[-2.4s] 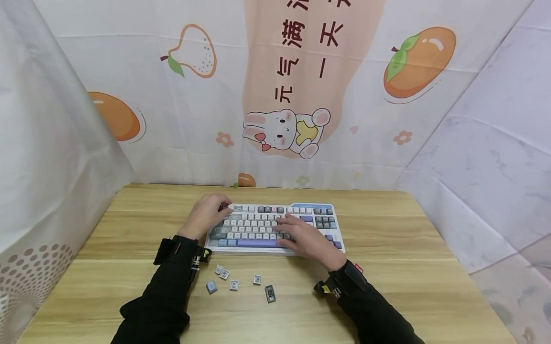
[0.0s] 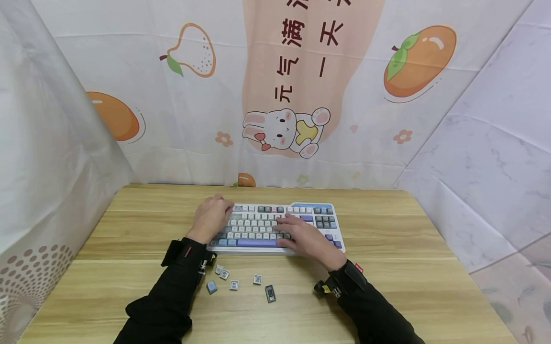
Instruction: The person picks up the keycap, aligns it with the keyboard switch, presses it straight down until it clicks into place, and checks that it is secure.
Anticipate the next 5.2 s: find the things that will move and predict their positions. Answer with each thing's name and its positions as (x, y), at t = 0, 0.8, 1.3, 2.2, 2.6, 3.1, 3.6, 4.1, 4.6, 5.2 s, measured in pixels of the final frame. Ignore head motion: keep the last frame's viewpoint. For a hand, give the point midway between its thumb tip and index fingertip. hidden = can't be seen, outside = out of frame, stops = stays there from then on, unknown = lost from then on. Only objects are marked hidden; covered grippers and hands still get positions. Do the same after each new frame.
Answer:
small white keycap: (257, 279) (257, 279) (257, 279) (257, 279) (257, 279) (256, 280) (255, 280) (256, 270) (251, 263) (248, 263)
left hand: (237, 209) (237, 211) (238, 211) (262, 250) (264, 285) (261, 288) (261, 288) (264, 277) (261, 265) (257, 275)

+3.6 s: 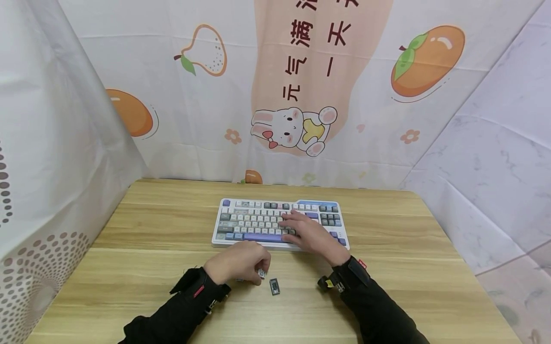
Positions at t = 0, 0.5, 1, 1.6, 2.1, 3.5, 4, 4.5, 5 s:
small white keycap: (261, 273) (262, 264) (257, 257) (254, 257) (251, 257) (249, 245) (242, 217) (243, 205) (244, 203)
left hand: (267, 280) (269, 271) (266, 259) (262, 268) (260, 268) (257, 248) (249, 219) (248, 207) (250, 205)

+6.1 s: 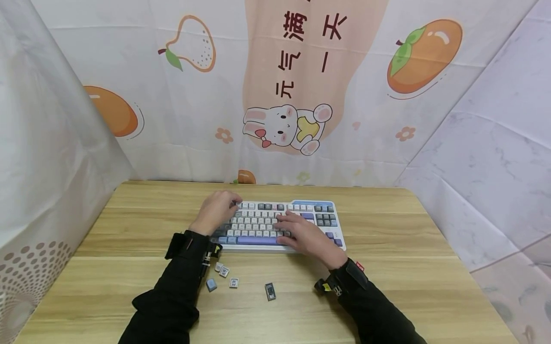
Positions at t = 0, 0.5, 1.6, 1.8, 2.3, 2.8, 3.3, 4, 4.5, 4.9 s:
left hand: (243, 206) (244, 206) (242, 207) (241, 207) (242, 212) (244, 211) (242, 219) (245, 214) (256, 234) (274, 274)

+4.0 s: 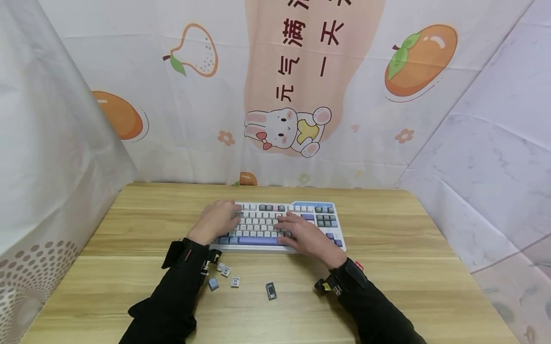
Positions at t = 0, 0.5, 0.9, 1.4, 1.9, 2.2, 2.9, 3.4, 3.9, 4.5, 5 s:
wide dark grey keycap: (271, 290) (271, 290) (271, 290) (271, 290) (270, 290) (270, 291) (270, 284) (264, 266) (262, 268) (264, 263) (264, 263)
left hand: (246, 215) (256, 234) (274, 272) (277, 292) (275, 294) (276, 296) (277, 290) (271, 269) stops

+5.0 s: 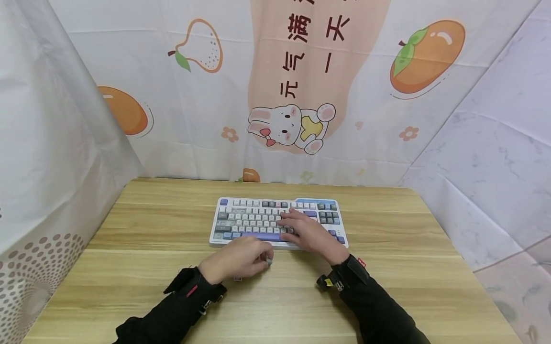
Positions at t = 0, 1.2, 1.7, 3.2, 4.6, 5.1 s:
wide dark grey keycap: (267, 259) (261, 261) (262, 261) (242, 234) (220, 220) (221, 221)
left hand: (276, 266) (265, 265) (267, 268) (253, 239) (226, 221) (227, 221)

